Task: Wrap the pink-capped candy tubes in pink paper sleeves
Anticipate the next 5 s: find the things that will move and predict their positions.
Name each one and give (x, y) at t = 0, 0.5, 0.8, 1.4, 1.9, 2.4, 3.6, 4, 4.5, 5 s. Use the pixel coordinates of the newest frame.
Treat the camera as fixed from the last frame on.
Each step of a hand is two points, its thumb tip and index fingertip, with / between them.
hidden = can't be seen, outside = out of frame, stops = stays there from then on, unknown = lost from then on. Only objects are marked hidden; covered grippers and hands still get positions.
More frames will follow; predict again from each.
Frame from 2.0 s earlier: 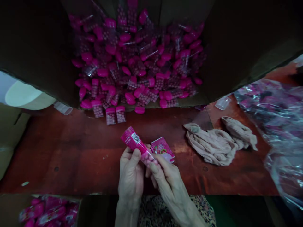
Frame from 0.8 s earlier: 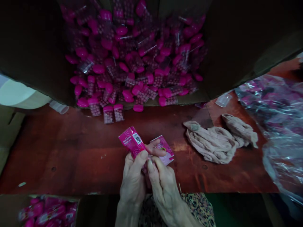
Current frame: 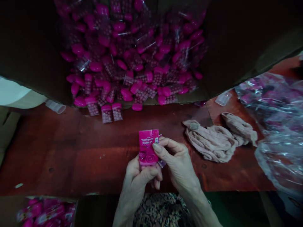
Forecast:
pink-capped candy tube: (149, 165) (150, 169) (141, 161) (147, 158) (145, 161) (141, 156) (149, 160) (148, 157) (144, 159) (142, 158)
pink printed sleeve: (149, 146) (154, 146) (135, 137) (130, 140) (129, 142) (127, 143) (134, 144) (135, 139) (132, 142) (128, 144)
left hand: (158, 165)/(158, 171) (151, 156)/(157, 160) (136, 145)/(148, 149) (134, 145)/(145, 143) (132, 149)/(145, 146) (133, 151)/(142, 147) (142, 152)/(152, 148) (140, 151)/(149, 149) (131, 148)/(142, 145) (118, 143)/(137, 139)
right hand: (152, 145)/(153, 152) (158, 148)/(157, 157) (161, 148)/(157, 149) (146, 166)/(143, 155) (142, 165)/(137, 157) (143, 165)/(140, 154) (151, 168)/(146, 160) (150, 163)/(145, 157) (148, 164)/(142, 160) (146, 160)/(141, 170)

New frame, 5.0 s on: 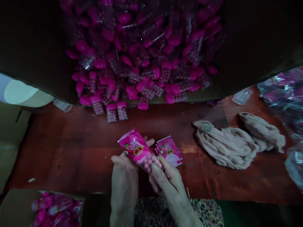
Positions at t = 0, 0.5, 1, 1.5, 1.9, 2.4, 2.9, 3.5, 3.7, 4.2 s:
pink-capped candy tube: (149, 161) (146, 176) (150, 164) (149, 187) (154, 209) (162, 224) (163, 218) (166, 203) (171, 210) (166, 184)
pink printed sleeve: (135, 146) (128, 160) (137, 144) (131, 161) (129, 176) (136, 189) (140, 182) (149, 171) (149, 172) (149, 161)
left hand: (124, 146)/(144, 141) (132, 155)/(146, 160) (140, 149)/(153, 149) (136, 173)/(154, 162) (143, 207)/(156, 189) outside/(144, 205) outside/(132, 214) (149, 200)/(151, 217) (147, 191)/(151, 203) (146, 195)/(150, 187)
right hand: (154, 164)/(148, 174) (152, 183)/(143, 166) (152, 172)/(145, 161) (152, 196)/(139, 189) outside/(143, 211) outside outside (171, 216)/(156, 214) (178, 225)/(158, 205) (174, 197)/(160, 196)

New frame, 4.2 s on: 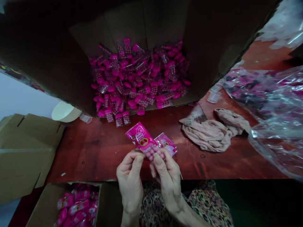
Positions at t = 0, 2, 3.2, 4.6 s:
pink-capped candy tube: (151, 151) (142, 159) (138, 158) (140, 156)
pink printed sleeve: (141, 138) (129, 151) (133, 144) (134, 143)
left hand: (139, 154)/(143, 154) (134, 153)/(145, 150) (130, 143)/(141, 142) (127, 148)/(127, 147)
right hand: (155, 154)/(150, 160) (141, 162)/(139, 174) (144, 160)/(138, 154) (141, 155)/(142, 167)

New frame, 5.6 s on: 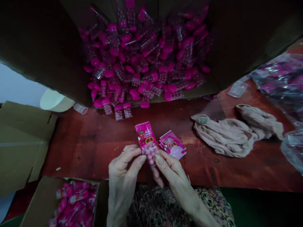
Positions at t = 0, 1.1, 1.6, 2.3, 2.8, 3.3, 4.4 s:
pink-capped candy tube: (151, 153) (148, 155) (149, 158) (148, 157) (148, 160) (143, 157) hidden
pink printed sleeve: (146, 137) (141, 141) (144, 146) (139, 148) (141, 152) (136, 149) hidden
left hand: (144, 155)/(148, 149) (140, 156)/(143, 158) (149, 148)/(155, 142) (147, 153)/(154, 146) (142, 158)/(152, 150) (136, 148)/(146, 142) (100, 171)/(102, 165)
right hand: (153, 153)/(151, 168) (151, 155)/(149, 169) (150, 163)/(143, 163) (152, 158)/(151, 173) (153, 160)/(143, 163) (147, 159)/(143, 167) (232, 134)/(220, 135)

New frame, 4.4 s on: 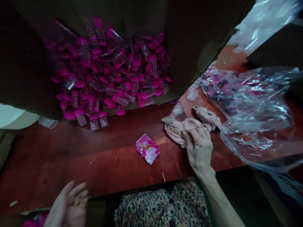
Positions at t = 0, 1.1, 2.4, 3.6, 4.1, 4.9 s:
pink printed sleeve: (148, 149) (151, 144) hidden hidden (103, 126) (122, 162)
pink-capped candy tube: hidden hidden hidden hidden (139, 131) (145, 156)
bunch of pink-capped candy tubes: (117, 98) (117, 98) (117, 98) (126, 120) (129, 122) (129, 122)
left hand: (68, 192)/(73, 184) (146, 152)/(147, 148) (76, 107)/(78, 109) (116, 113)/(120, 112) (97, 121)/(99, 119) (126, 163)/(122, 156)
right hand: (187, 131)/(182, 133) (159, 141)/(154, 141) (113, 126)/(106, 118) (120, 97)/(119, 90) (136, 128)/(135, 130) (129, 161)/(137, 154)

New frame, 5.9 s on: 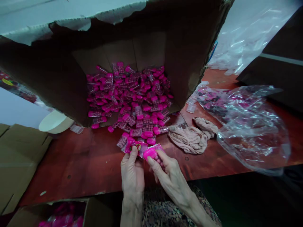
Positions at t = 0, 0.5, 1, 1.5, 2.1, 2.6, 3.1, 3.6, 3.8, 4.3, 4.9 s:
pink printed sleeve: (135, 148) (141, 148) (138, 146) (135, 149) (140, 144) (138, 145) (119, 143) (101, 148) (100, 147) (107, 149) (110, 153)
pink-capped candy tube: (153, 156) (157, 154) (151, 158) (150, 157) (150, 156) (147, 155) (128, 149) (112, 152) (115, 154) (122, 161) (125, 165)
left hand: (137, 144)/(136, 144) (144, 147)/(141, 146) (141, 146)/(139, 147) (134, 146)/(136, 145) (142, 149)/(139, 148) (142, 152)/(141, 150) (126, 148)/(125, 151) (107, 152)/(111, 155) (107, 152)/(111, 154) (112, 160)/(113, 158) (113, 155)/(126, 154)

